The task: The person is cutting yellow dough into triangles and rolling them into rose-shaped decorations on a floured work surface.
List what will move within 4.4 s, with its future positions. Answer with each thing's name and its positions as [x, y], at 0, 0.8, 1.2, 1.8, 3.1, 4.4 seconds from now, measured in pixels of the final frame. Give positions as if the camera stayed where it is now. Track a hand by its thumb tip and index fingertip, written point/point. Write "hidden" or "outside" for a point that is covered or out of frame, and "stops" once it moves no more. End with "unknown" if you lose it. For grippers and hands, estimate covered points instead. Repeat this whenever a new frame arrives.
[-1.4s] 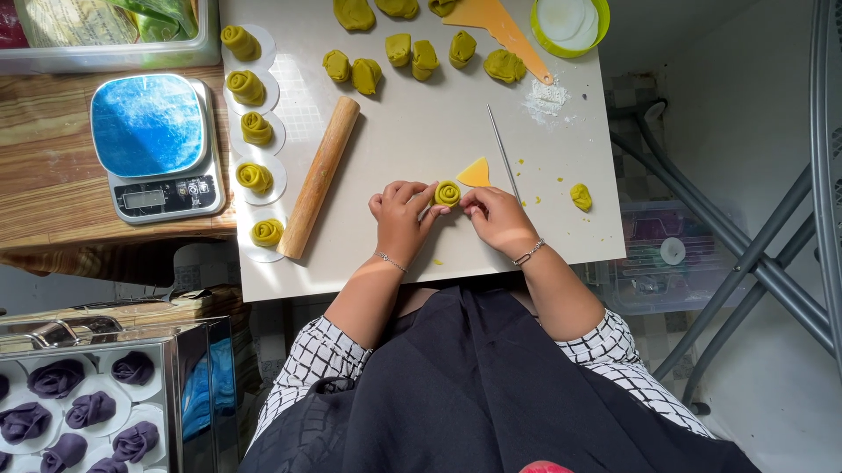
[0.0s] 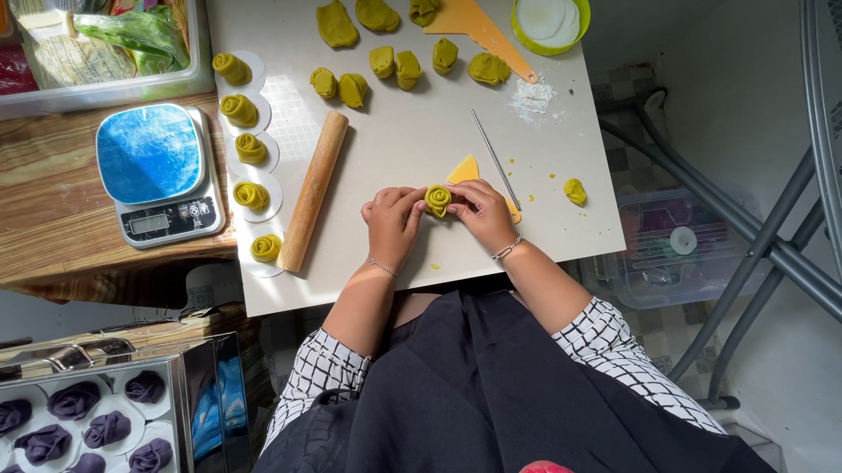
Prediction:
left hand: [425, 202]/[426, 192] [425, 201]/[429, 193] [430, 206]/[430, 194] [428, 210]/[430, 192] [444, 217]/[428, 189] [437, 210]/[429, 185]
right hand: [447, 205]/[446, 190] [439, 217]/[452, 222] [431, 226]/[442, 230] [472, 221]/[473, 225] [450, 211]/[442, 185] [445, 201]/[441, 185]

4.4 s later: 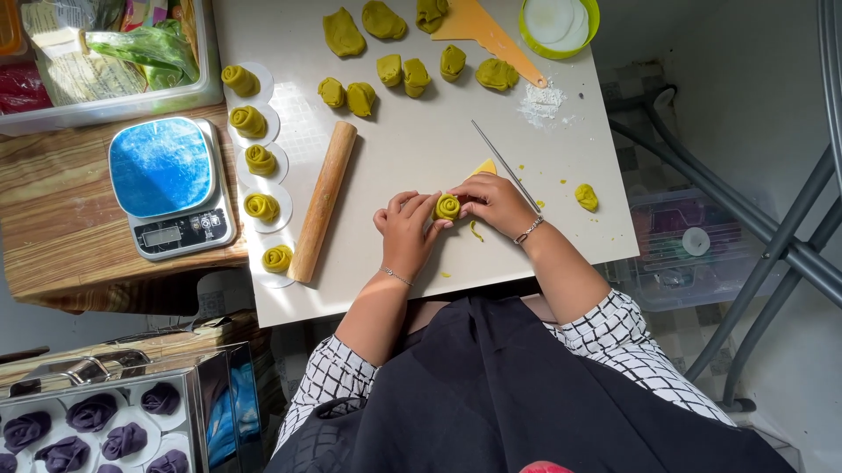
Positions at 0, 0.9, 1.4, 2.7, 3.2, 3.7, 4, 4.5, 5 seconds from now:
right hand: [456, 210]/[451, 194] [457, 209]/[451, 195] [477, 221]/[458, 197] [482, 220]/[459, 210] [468, 212]/[464, 198] [455, 217]/[450, 193] [456, 216]/[451, 197] [464, 205]/[461, 206] [473, 210]/[460, 209]

